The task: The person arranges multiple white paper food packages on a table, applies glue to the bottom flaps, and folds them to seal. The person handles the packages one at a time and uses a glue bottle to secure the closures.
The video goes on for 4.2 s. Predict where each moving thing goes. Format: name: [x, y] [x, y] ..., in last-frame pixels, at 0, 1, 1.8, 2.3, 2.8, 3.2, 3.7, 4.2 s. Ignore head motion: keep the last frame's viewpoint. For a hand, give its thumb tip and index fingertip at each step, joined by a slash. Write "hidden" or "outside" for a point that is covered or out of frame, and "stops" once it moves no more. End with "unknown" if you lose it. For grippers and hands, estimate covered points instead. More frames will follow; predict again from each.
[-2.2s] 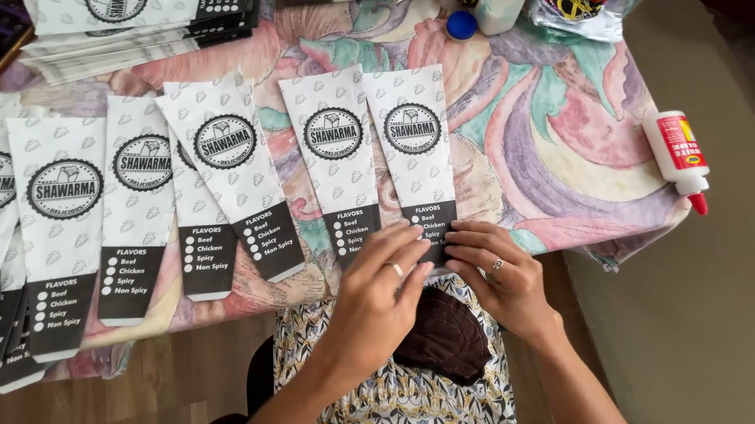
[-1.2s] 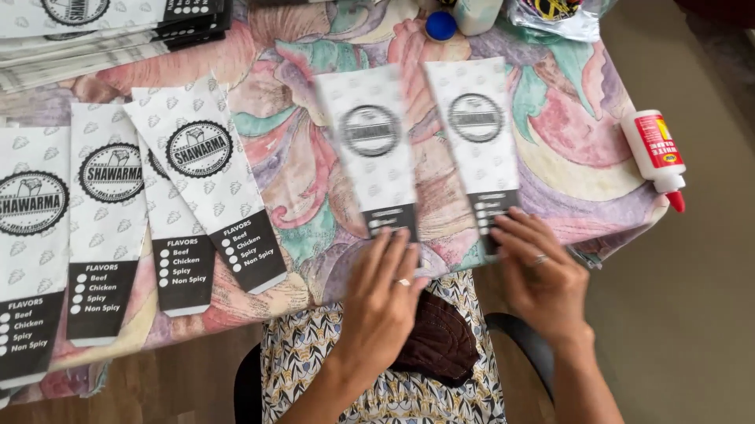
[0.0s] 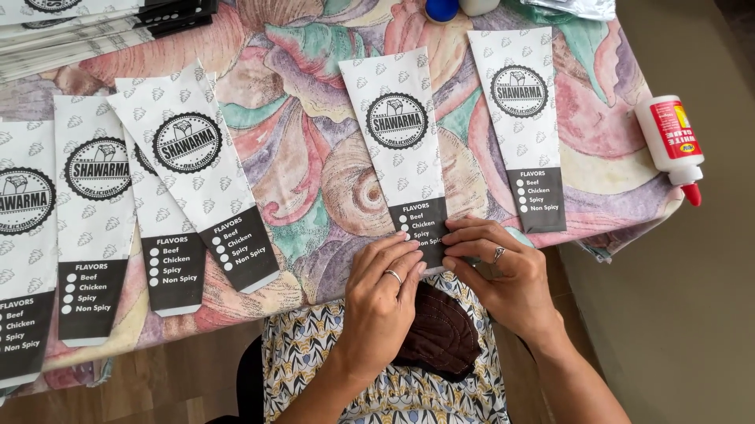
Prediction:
white and black shawarma paper package: [525, 127] [550, 132] [546, 127] stops
white and black shawarma paper package: [405, 155] [496, 143] [484, 143] [488, 139] [488, 139] [488, 139] [493, 138] [485, 140]
white and black shawarma paper package: [205, 174] [205, 174] [390, 146] [394, 149] [394, 156] [397, 154] [434, 149] [427, 153]
white and black shawarma paper package: [159, 200] [159, 200] [159, 200] [159, 200] [159, 200] [159, 200] [159, 200] [194, 187]
left hand: [425, 266]/[422, 251] [510, 241]/[513, 222] [457, 271]/[436, 219] [411, 281]/[410, 256] [417, 261]/[411, 256] [412, 263]/[419, 233] [452, 256]/[457, 225] [239, 290]/[256, 230]
right hand: [445, 260]/[447, 258] [572, 227]/[566, 212] [495, 243]/[492, 225] [425, 284]/[424, 259] [430, 263]/[437, 262] [484, 241]/[478, 227] [514, 235]/[508, 217] [457, 248]/[445, 233]

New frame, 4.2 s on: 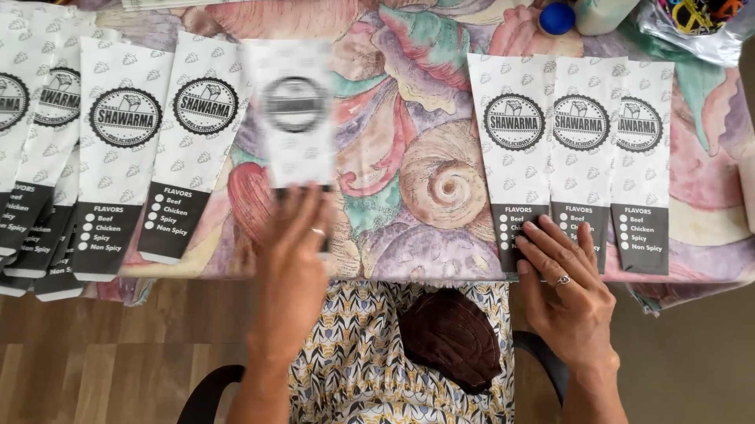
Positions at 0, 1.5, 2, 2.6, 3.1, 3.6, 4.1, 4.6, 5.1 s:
white and black shawarma paper package: [296, 141] [464, 156] stops
white and black shawarma paper package: [196, 144] [196, 144] [194, 145] [412, 150] [412, 158] stops
white and black shawarma paper package: [117, 158] [117, 158] [117, 158] [117, 158] [117, 158] [117, 158] [117, 158] [148, 156] [355, 150]
left hand: [301, 250]/[333, 197] [462, 261]/[461, 249] [251, 198]/[213, 175] [409, 236]/[425, 190] [408, 280]/[406, 262] [410, 265]/[405, 253] [396, 262]/[401, 250] [224, 210]/[165, 184] [360, 238]/[366, 194]
right hand: [523, 261]/[517, 243] [480, 265]/[485, 264] [485, 269]/[468, 254] [487, 273]/[464, 249] [426, 287]/[430, 270] [425, 267]/[429, 267] [427, 265]/[424, 263] [430, 268]/[405, 253] [432, 269]/[408, 254]

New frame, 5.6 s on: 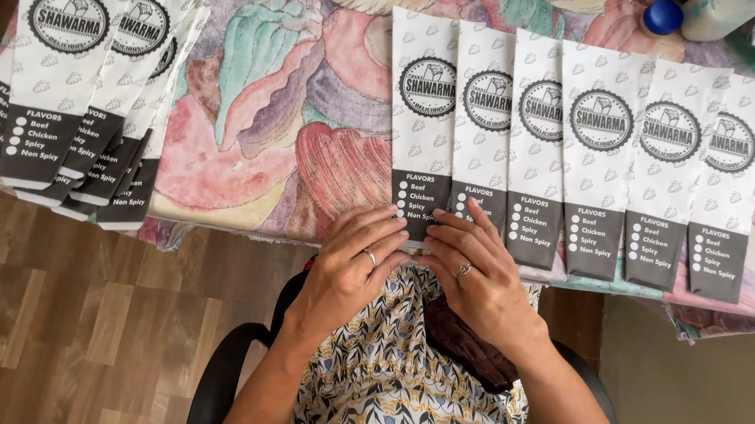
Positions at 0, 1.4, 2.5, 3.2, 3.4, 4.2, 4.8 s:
white and black shawarma paper package: hidden [307, 117] [355, 129] [362, 128] stops
white and black shawarma paper package: hidden [266, 112] [262, 117] [270, 116] [270, 116] [304, 110] [302, 111]
left hand: [408, 256]/[407, 236] [325, 198]/[299, 153] [304, 184]/[295, 165] [342, 239]/[345, 227] [348, 231]/[344, 219] [303, 204]/[294, 175] [293, 219]/[288, 216]
right hand: [418, 263]/[425, 245] [433, 253]/[410, 238] [348, 266]/[333, 233] [362, 245]/[362, 238] [364, 235]/[366, 232] [379, 234]/[356, 218] [309, 227]/[310, 221]

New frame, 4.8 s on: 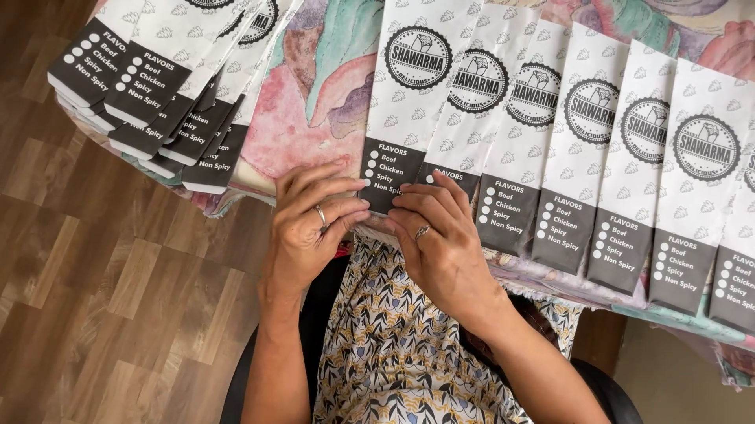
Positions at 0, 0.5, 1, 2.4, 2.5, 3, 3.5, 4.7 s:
white and black shawarma paper package: [178, 24] [178, 24] [181, 32] [338, 95] [338, 96] [341, 92] [345, 91] [352, 97]
white and black shawarma paper package: hidden hidden hidden [133, 23] [133, 23] [133, 23] [133, 23] [273, 90]
left hand: [369, 209]/[366, 206] [373, 200]/[362, 192] [226, 103]/[163, 65] [299, 174]/[302, 170] [317, 193]/[314, 186] [312, 187]/[313, 187] [312, 179]/[316, 175] [264, 154]/[283, 132]
right hand: [385, 219]/[387, 214] [395, 214]/[398, 214] [394, 218]/[386, 218] [328, 198]/[334, 198] [326, 201]/[333, 201] [328, 196]/[337, 200] [331, 190]/[343, 192] [343, 199]/[320, 183]

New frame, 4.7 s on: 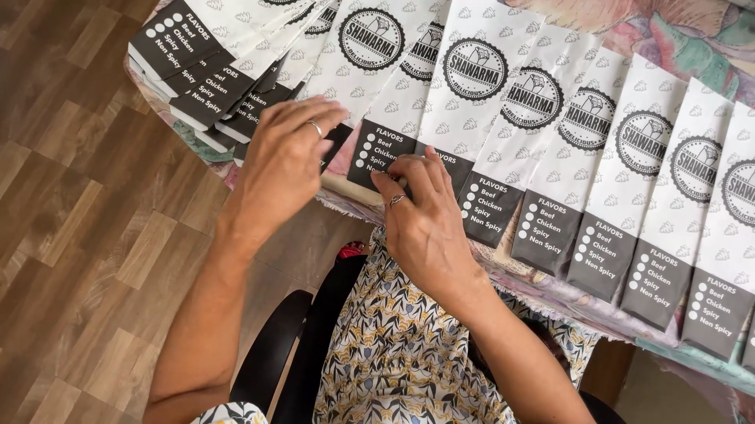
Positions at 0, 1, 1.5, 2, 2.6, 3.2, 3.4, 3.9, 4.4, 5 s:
white and black shawarma paper package: [347, 80] [355, 73] [364, 73] [428, 88] hidden hidden hidden hidden hidden hidden
left hand: [324, 141]/[345, 122] [312, 174]/[314, 167] [312, 159]/[316, 156] [394, 154]/[411, 161] outside outside outside outside outside outside
right hand: [398, 193]/[378, 174] [329, 182]/[336, 180] [343, 178]/[344, 174] [610, 245]/[643, 229] outside outside outside outside outside outside

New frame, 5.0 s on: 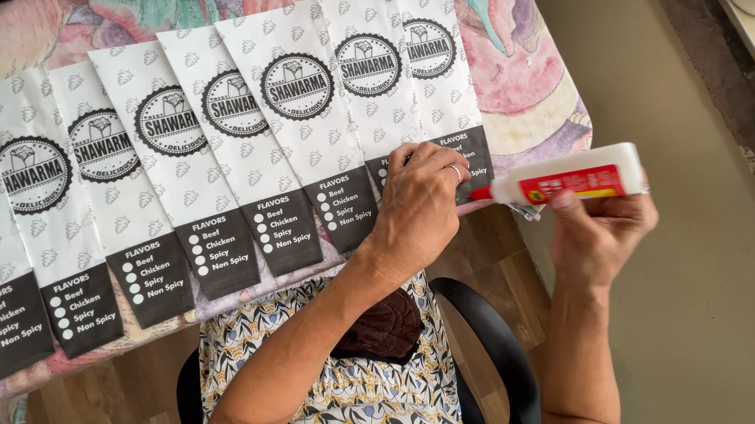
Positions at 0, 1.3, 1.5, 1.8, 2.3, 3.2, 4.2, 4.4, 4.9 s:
white glue bottle with red nozzle: [566, 179] [531, 190] [536, 196] [478, 202] [490, 202] [435, 218] [407, 227] [445, 219] [491, 200]
left hand: [457, 186]/[463, 179] [424, 230]/[413, 197] [420, 217]/[413, 194] [394, 201]/[411, 193] [392, 200]/[413, 194] [365, 255]/[355, 215] [334, 227]/[354, 222] [333, 226]/[354, 215] [344, 217]/[356, 205]
right hand: [558, 191]/[585, 171] [532, 203]/[550, 202] [532, 210]/[559, 189] [480, 219]/[510, 191] [493, 214]/[517, 193] [445, 230]/[468, 194] [421, 239]/[452, 205] [453, 229]/[476, 208] [493, 208]/[518, 201]

